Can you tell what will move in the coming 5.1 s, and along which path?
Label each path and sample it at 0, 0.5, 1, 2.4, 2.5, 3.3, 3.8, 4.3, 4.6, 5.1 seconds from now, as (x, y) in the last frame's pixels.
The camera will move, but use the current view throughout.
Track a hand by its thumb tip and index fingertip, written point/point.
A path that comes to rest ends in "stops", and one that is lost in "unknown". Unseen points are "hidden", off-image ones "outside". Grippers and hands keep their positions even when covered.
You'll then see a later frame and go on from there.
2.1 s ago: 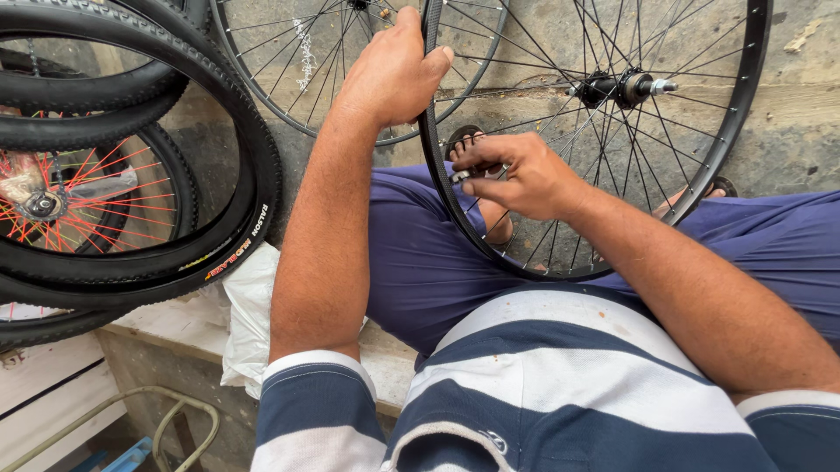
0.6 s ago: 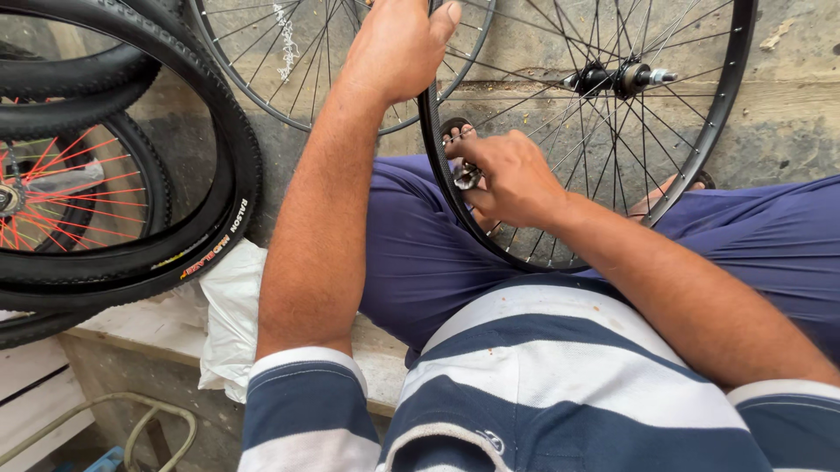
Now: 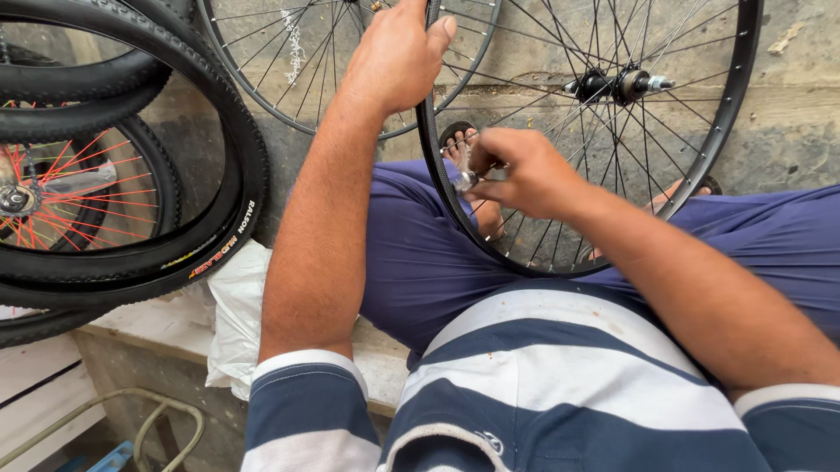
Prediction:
small silver spoke wrench: (465, 181) (465, 185) (464, 181) (479, 190) (481, 181) (469, 195) (469, 187) (468, 190) (469, 188) (473, 197)
left hand: (451, 20)/outside (450, 19)/(425, 3) (451, 17)/outside (446, 27)/(425, 16) (448, 24)/(427, 14) (450, 27)/(431, 6) (447, 31)/outside (452, 25)/(432, 4) (452, 26)/(432, 6) unknown
right hand: (466, 200)/(470, 172) (467, 198)/(458, 169) (464, 202)/(468, 172) (497, 212)/(489, 197) (485, 201)/(481, 186) (476, 205)/(477, 172) (471, 209)/(456, 175) (483, 208)/(457, 170) (481, 207)/(457, 170) (477, 215)/(469, 205)

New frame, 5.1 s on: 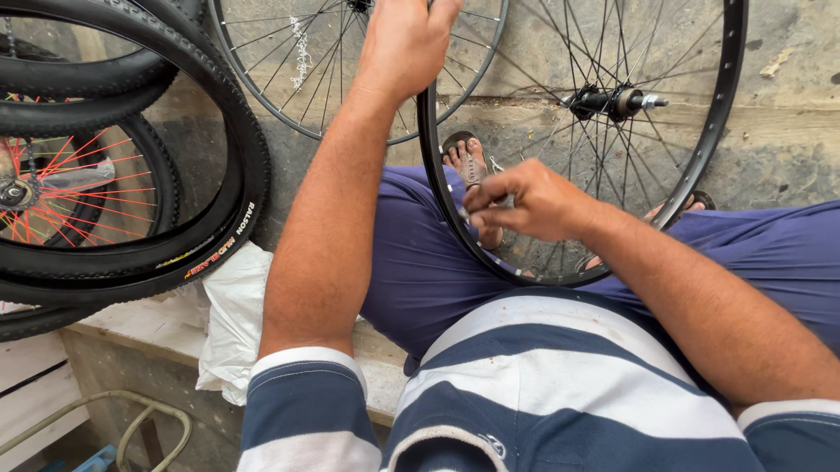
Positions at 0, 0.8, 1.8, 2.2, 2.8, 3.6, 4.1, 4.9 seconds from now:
small silver spoke wrench: (475, 205) (465, 187) (470, 191) (467, 186) (466, 184) (483, 203) (464, 180) (468, 182)
right hand: (478, 222)/(470, 212) (469, 189)/(463, 182) (478, 195)/(470, 167) (472, 207)/(458, 166) (474, 204)/(459, 174) (501, 227)/(497, 210) (468, 190)/(463, 183) (465, 199)/(470, 182)

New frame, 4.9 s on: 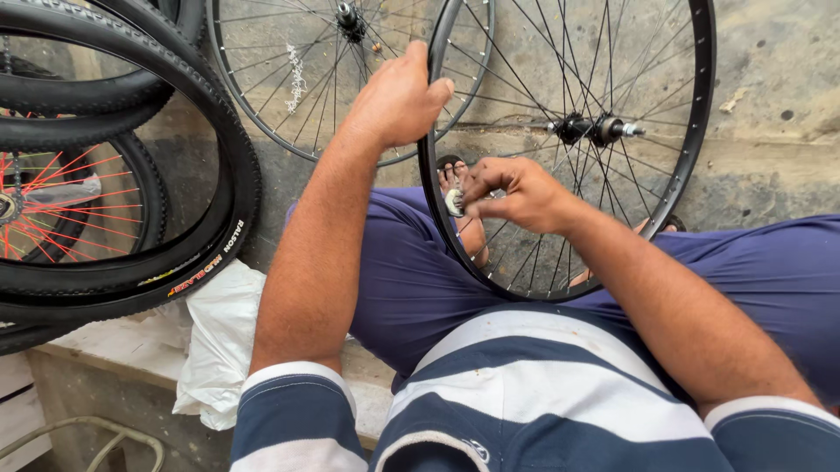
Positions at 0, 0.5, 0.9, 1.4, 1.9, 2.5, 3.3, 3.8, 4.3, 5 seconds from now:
left hand: (446, 82)/(419, 69) (452, 81)/(424, 70) (448, 80)/(420, 69) (445, 83)/(416, 72) (445, 83)/(416, 74) (439, 73)/(417, 55) (444, 76)/(423, 45) (444, 79)/(420, 61) (444, 78)/(420, 57) (446, 75)/(425, 43)
right hand: (453, 218)/(457, 202) (463, 213)/(467, 183) (457, 217)/(460, 184) (462, 221)/(442, 183) (459, 210)/(448, 193) (485, 235)/(477, 218) (455, 214)/(448, 183) (454, 218)/(452, 197) (460, 213)/(463, 181) (460, 212)/(460, 176)

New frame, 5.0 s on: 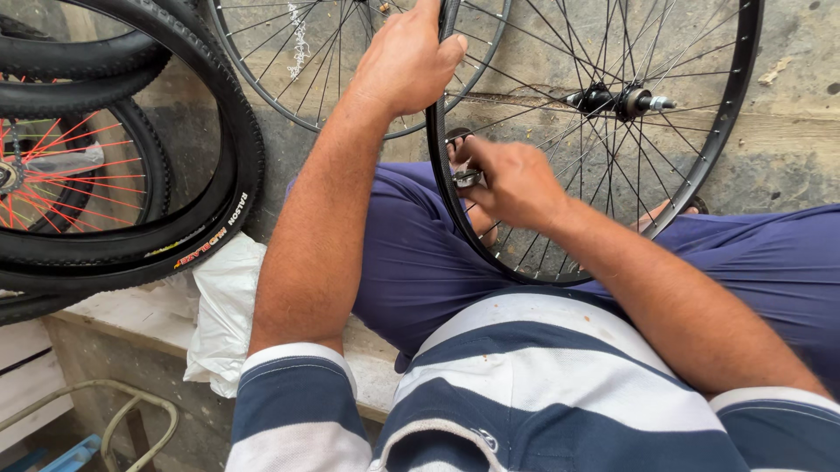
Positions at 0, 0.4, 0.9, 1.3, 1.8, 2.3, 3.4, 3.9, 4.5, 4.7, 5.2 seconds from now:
small silver spoke wrench: (466, 178) (466, 174) (464, 174) (465, 173) (462, 172) (485, 168) (464, 170) stops
left hand: (459, 39)/(437, 2) (461, 39)/(440, 3) (457, 42)/(434, 12) (458, 41)/(435, 9) (468, 18)/(438, 9) (452, 70)/(426, 53) (459, 50)/(428, 52) stops
right hand: (469, 189)/(471, 152) (467, 190)/(465, 161) (469, 200)/(454, 160) (471, 194)/(457, 160) (469, 197)/(453, 157) (492, 193)/(494, 169) (465, 178)/(465, 140) (463, 189)/(455, 151) (470, 183)/(467, 146) (461, 181)/(457, 160) (475, 186)/(452, 139)

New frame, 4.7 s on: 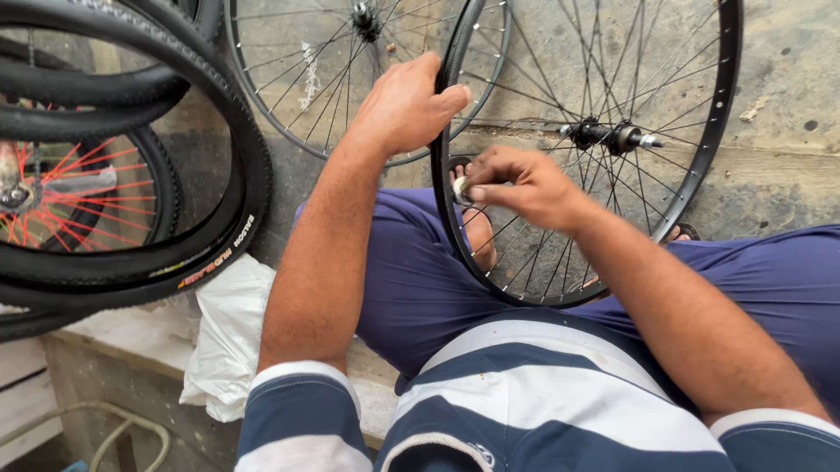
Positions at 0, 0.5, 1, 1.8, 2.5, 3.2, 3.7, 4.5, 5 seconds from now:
small silver spoke wrench: (462, 190) (463, 191) (462, 192) (459, 193) (459, 192) (487, 190) (467, 206) (461, 198) (466, 198)
left hand: (460, 90)/(434, 92) (456, 91)/(430, 93) (459, 91)/(430, 89) (457, 90)/(428, 91) (474, 58)/(443, 68) (476, 71)/(435, 102) (475, 50)/(435, 111) stops
right hand: (461, 207)/(457, 187) (475, 212)/(452, 168) (464, 205)/(467, 177) (457, 211)/(442, 184) (458, 204)/(453, 180) (491, 217)/(498, 199) (467, 212)/(474, 190) (471, 204)/(465, 187) (468, 214)/(470, 190)

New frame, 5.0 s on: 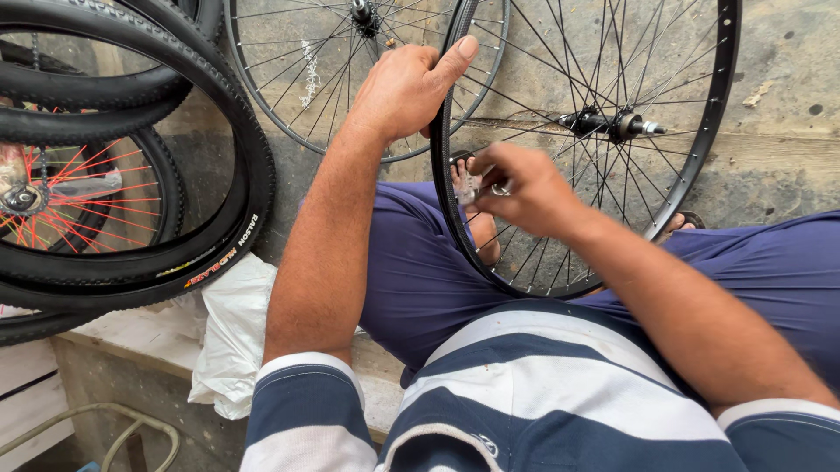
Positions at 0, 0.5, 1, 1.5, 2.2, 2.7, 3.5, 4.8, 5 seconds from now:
left hand: (473, 41)/(433, 102) (472, 45)/(431, 104) (467, 49)/(429, 77) (466, 49)/(428, 80) (463, 50)/(428, 81) (463, 51)/(427, 80) (469, 37)/(436, 60) (459, 39)/(440, 55) (463, 36)/(440, 15)
right hand: (470, 206)/(471, 181) (467, 208)/(460, 175) (459, 218)/(457, 196) (466, 211)/(462, 174) (473, 204)/(458, 181) (470, 214)/(450, 180) (467, 214)/(468, 196) stops

